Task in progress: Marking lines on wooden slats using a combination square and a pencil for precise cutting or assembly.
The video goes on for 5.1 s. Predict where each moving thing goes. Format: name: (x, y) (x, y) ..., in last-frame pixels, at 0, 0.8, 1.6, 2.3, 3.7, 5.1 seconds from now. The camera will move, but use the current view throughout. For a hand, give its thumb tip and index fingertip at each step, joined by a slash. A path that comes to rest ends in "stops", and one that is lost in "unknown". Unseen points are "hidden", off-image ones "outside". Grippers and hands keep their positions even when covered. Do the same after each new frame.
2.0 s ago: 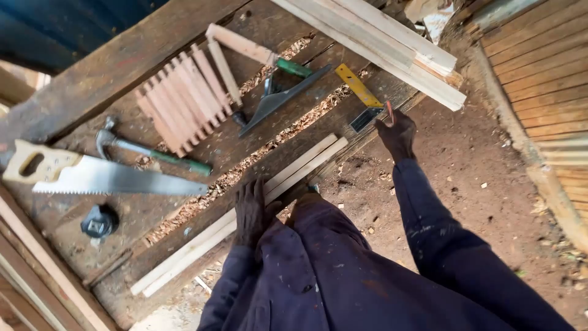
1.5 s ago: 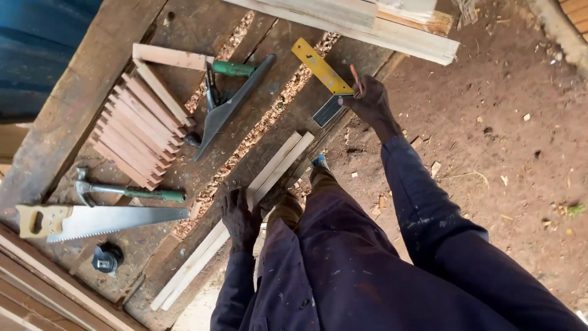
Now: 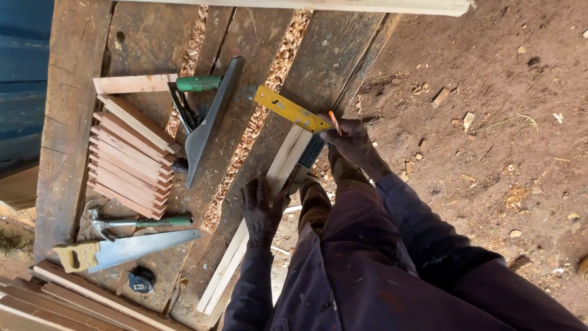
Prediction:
yellow try square with black handle: (301, 117) (300, 116) (298, 139) (283, 137) (279, 137) (278, 138)
orange pencil: (335, 123) (334, 123) (346, 140) (328, 138) (349, 129) (340, 140)
long pale wooden slat: (257, 221) (259, 217) (246, 240) (251, 228) (247, 234) (246, 240)
long pale wooden slat: (248, 218) (250, 214) (238, 236) (244, 223) (240, 230) (237, 235)
left hand: (286, 190)/(264, 174) (288, 179)/(269, 168) (291, 187)/(266, 174) (312, 175)/(291, 149) stops
right hand: (321, 135)/(317, 117) (321, 136)/(318, 117) (324, 151)/(321, 136) (307, 153)/(309, 146) (330, 131)/(320, 139) (322, 150)/(326, 162)

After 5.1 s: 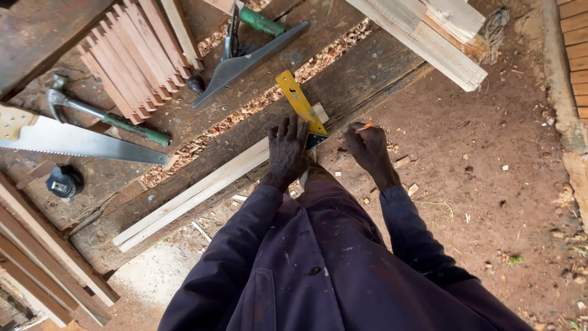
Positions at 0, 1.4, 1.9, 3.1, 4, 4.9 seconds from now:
yellow try square with black handle: (302, 108) (118, 232) (121, 253) (136, 244) (136, 243) (158, 209)
orange pencil: (362, 129) (87, 199) (87, 230) (103, 220) (102, 219) (98, 193)
long pale wooden slat: (225, 182) (165, 233) (152, 238) (159, 231) (158, 234) (190, 193)
long pale wooden slat: (220, 174) (158, 225) (145, 230) (152, 224) (151, 227) (181, 186)
left hand: (309, 152)/(308, 121) (172, 221)/(174, 216) (123, 223)/(121, 218) (127, 213)/(132, 214) (124, 215)/(131, 216) (155, 182)/(158, 185)
right hand: (343, 129)/(340, 142) (98, 212)/(93, 205) (99, 238)/(95, 235) (108, 226)/(105, 226) (113, 227)/(108, 224) (111, 197)/(115, 196)

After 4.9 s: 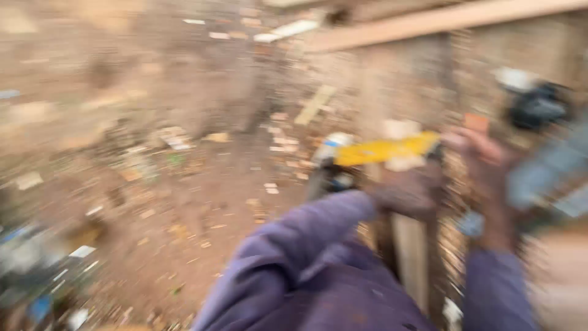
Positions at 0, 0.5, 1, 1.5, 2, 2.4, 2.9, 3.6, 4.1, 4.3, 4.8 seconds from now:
yellow try square with black handle: (393, 149) (391, 145) (390, 141) (385, 141) (383, 141) (387, 141) (389, 140) (551, 188) outside outside outside
orange pencil: (476, 124) (470, 124) (463, 124) (455, 123) (444, 123) (461, 119) (492, 113) outside outside outside outside
long pale wooden slat: (405, 241) (404, 198) (402, 155) (403, 216) (401, 215) (401, 215) (401, 214) (443, 252) (423, 248) (422, 260) (438, 212)
long pale wooden slat: (420, 241) (421, 193) (422, 145) (414, 220) (414, 220) (413, 220) (411, 219) (422, 227) (402, 180) (407, 192) (428, 147)

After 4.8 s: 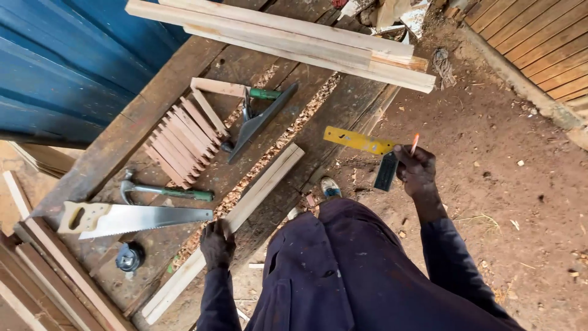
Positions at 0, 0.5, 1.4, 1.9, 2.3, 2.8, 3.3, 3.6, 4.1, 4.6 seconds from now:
yellow try square with black handle: (367, 144) (348, 173) (345, 145) (326, 133) (325, 128) (328, 126) stops
orange pencil: (414, 144) (391, 182) (377, 156) (355, 140) (347, 140) (351, 138) (375, 127) (386, 121) (365, 123) (361, 129)
long pale wooden slat: (226, 232) (223, 239) (254, 221) (283, 194) (294, 181) (302, 173) (293, 183) (288, 186) stops
left hand: (232, 235)/(223, 221) (243, 225)/(237, 217) (282, 199)/(277, 191) (333, 164)/(318, 154) (342, 157)/(340, 133) stops
right hand: (395, 147)/(397, 156) (373, 179)/(373, 188) (361, 157)/(362, 157) (343, 145)/(345, 141) (331, 141)/(334, 140) (333, 138)/(337, 137) (366, 124)/(361, 131) (385, 112)/(373, 124) (361, 120)/(356, 114) (357, 133)/(358, 135)

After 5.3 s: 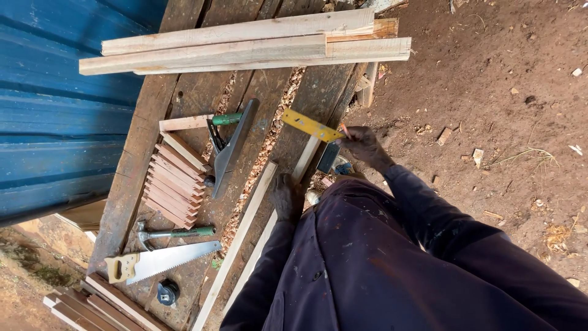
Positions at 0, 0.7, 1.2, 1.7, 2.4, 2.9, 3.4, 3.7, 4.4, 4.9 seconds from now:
yellow try square with black handle: (318, 130) (298, 138) (297, 137) (297, 137) (295, 136) (294, 136) (293, 136) (309, 132) (303, 143) (296, 140)
orange pencil: (345, 131) (324, 139) (325, 140) (326, 140) (345, 120) (323, 133) (329, 134) (338, 135) (331, 142) (327, 142)
left hand: (302, 187)/(292, 180) (323, 164)/(310, 146) (322, 163)/(310, 146) (321, 165)/(309, 146) (320, 165)/(309, 145) (319, 165)/(309, 143) (318, 166)/(308, 143) (298, 178)/(292, 167) (299, 189)/(290, 187) (323, 168)/(310, 150)
right hand: (336, 143)/(335, 144) (314, 148)/(313, 149) (315, 148)/(315, 149) (315, 148)/(315, 149) (335, 116)/(333, 133) (315, 130)/(309, 129) (323, 137)/(330, 144) (326, 144)/(330, 150) (323, 151)/(322, 150) (318, 150)/(317, 150)

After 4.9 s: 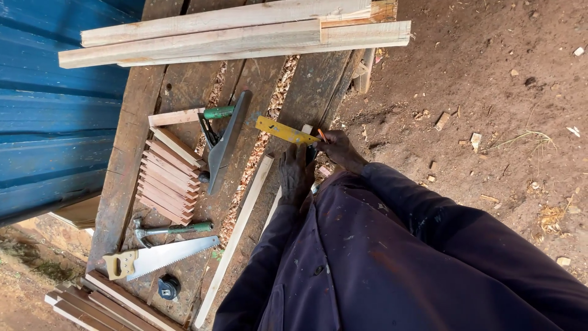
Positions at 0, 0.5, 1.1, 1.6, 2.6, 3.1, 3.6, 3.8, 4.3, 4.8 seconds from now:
yellow try square with black handle: (290, 134) (290, 134) (289, 133) (287, 133) (282, 129) (284, 130) (287, 138) (316, 126) (349, 132) (333, 131)
orange pencil: (322, 135) (322, 135) (322, 135) (330, 131) (308, 120) (319, 131) (319, 139) (348, 132) (380, 144) (365, 143)
long pale wooden slat: (270, 215) (270, 215) (268, 217) (268, 217) (257, 203) (259, 211) (262, 231) (261, 238) (248, 228) outside
left hand: (318, 162)/(305, 144) (317, 162)/(305, 144) (317, 162)/(304, 144) (315, 161)/(304, 143) (303, 154)/(297, 138) (307, 159)/(298, 139) (314, 166)/(295, 145) (285, 199)/(271, 191) (256, 231)/(252, 227) outside
right hand: (313, 144)/(312, 144) (311, 143)/(312, 145) (311, 142)/(311, 144) (319, 138)/(320, 140) (303, 121)/(296, 119) (310, 132)/(308, 132) (311, 148)/(314, 151) (337, 142)/(341, 144) (364, 151)/(364, 149) (348, 150)/(352, 153)

